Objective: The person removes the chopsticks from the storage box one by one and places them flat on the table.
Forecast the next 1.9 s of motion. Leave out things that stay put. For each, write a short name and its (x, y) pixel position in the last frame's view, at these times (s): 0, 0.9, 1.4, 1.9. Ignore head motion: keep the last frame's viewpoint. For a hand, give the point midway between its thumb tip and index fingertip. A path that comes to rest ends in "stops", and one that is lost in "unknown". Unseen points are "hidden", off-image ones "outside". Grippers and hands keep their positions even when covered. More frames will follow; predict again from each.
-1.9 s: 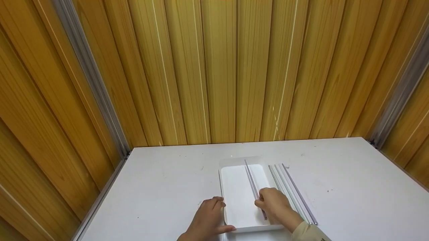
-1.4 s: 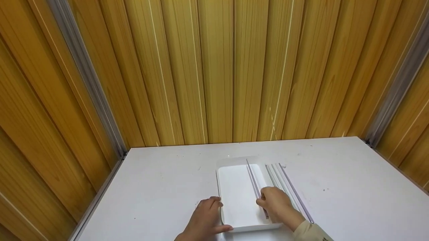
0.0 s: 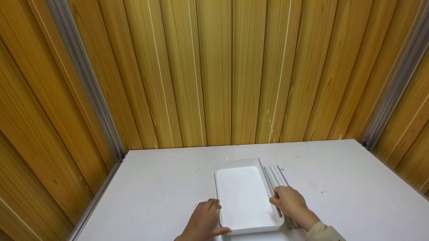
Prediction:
purple chopstick: (270, 187) (281, 188) (286, 189) (291, 190)
right hand: (278, 203) (288, 204) (292, 204) (298, 205)

